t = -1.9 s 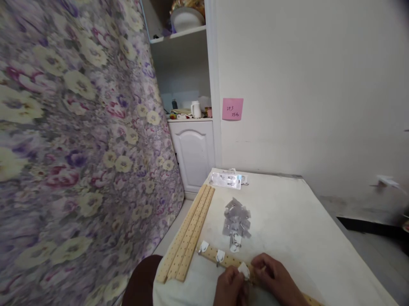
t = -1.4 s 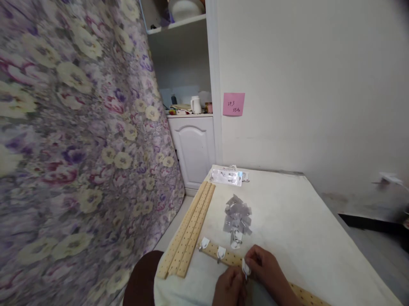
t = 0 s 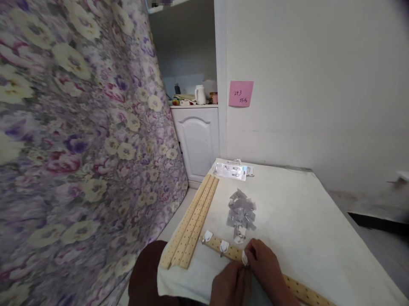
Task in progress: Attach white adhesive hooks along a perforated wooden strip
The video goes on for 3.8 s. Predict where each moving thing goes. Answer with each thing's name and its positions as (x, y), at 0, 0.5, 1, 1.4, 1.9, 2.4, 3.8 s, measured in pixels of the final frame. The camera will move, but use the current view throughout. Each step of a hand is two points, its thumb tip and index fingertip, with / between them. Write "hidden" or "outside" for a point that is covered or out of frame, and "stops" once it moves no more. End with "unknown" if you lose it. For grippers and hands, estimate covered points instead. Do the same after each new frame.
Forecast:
left hand: (241, 272)/(245, 277) (243, 270)/(248, 270) (243, 269)/(249, 269) (241, 271)/(244, 268) (238, 276)/(245, 259) (239, 278)/(246, 260) (235, 274)/(243, 258)
right hand: (251, 251)/(249, 256) (251, 251)/(249, 256) (251, 251)/(249, 256) (251, 251)/(249, 255) (251, 250)/(249, 256) (251, 251)/(249, 255) (259, 258)/(255, 250)

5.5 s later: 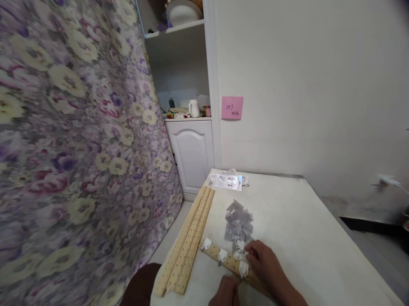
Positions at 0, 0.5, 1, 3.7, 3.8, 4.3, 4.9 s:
white adhesive hook: (239, 254) (249, 250) (256, 256) (266, 281) stops
right hand: (254, 257)/(249, 255) (258, 252)/(256, 254) (263, 259)/(262, 261) (267, 272)/(265, 277) (268, 272)/(266, 277) (270, 273)/(264, 277) (272, 274)/(264, 276)

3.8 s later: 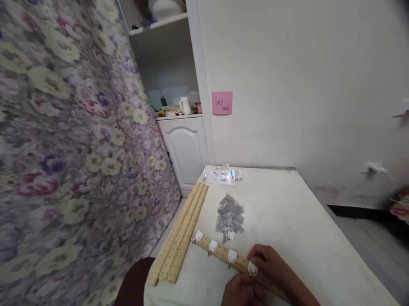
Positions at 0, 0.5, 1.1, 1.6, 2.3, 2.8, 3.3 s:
left hand: (257, 289)/(253, 282) (259, 290)/(254, 285) (259, 290)/(256, 284) (251, 288)/(251, 282) (247, 290)/(256, 270) (247, 291)/(257, 269) (249, 288)/(259, 270)
right hand: (253, 259)/(251, 264) (256, 261)/(250, 264) (257, 261)/(250, 263) (256, 261)/(250, 263) (258, 262)/(252, 263) (258, 267)/(252, 264) (257, 266)/(252, 264)

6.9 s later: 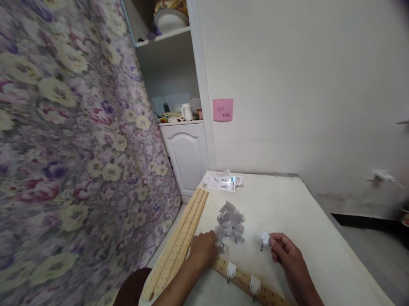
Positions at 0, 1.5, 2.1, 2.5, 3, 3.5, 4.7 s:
white adhesive hook: (265, 240) (259, 256) (249, 254) (255, 261) (277, 274) (271, 274) (283, 292)
left hand: (214, 246)/(215, 242) (256, 244)/(255, 247) (248, 247)/(244, 248) (254, 256)/(254, 253) (273, 266)/(277, 263) (269, 265)/(276, 265) outside
right hand: (269, 239)/(268, 240) (261, 249)/(260, 249) (266, 265)/(262, 258) (273, 273)/(267, 260) (285, 273)/(284, 273) (271, 271)/(277, 278) (283, 284)/(281, 282)

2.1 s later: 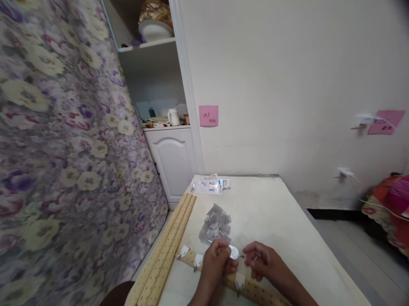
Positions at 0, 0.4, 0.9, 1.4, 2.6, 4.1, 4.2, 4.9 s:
white adhesive hook: (233, 252) (239, 259) (258, 267) (253, 268) (265, 284) (265, 289) stops
left hand: (232, 246)/(229, 248) (238, 253)/(238, 252) (254, 261)/(258, 257) (251, 260)/(257, 260) outside outside stops
right hand: (248, 260)/(245, 254) (254, 267)/(249, 256) (265, 266)/(264, 267) (253, 265)/(258, 271) (264, 278)/(263, 276) (268, 284)/(262, 283) stops

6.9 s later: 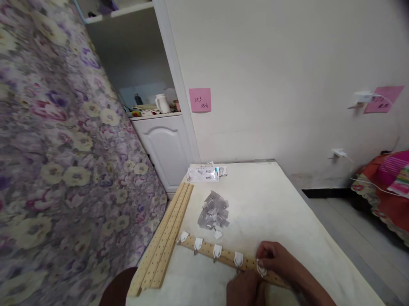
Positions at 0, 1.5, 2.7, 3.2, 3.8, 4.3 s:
white adhesive hook: (218, 235) hidden (256, 243) (286, 264) (287, 272) (287, 273)
left hand: (260, 286)/(262, 286) (212, 227)/(215, 230) (247, 241)/(252, 247) (270, 301)/(279, 294) outside/(286, 303) (277, 301)/(285, 292)
right hand: (262, 265)/(260, 262) (262, 241)/(265, 247) (259, 239)/(258, 239) (284, 257)/(283, 257) (284, 265)/(282, 266) (285, 266)/(282, 266)

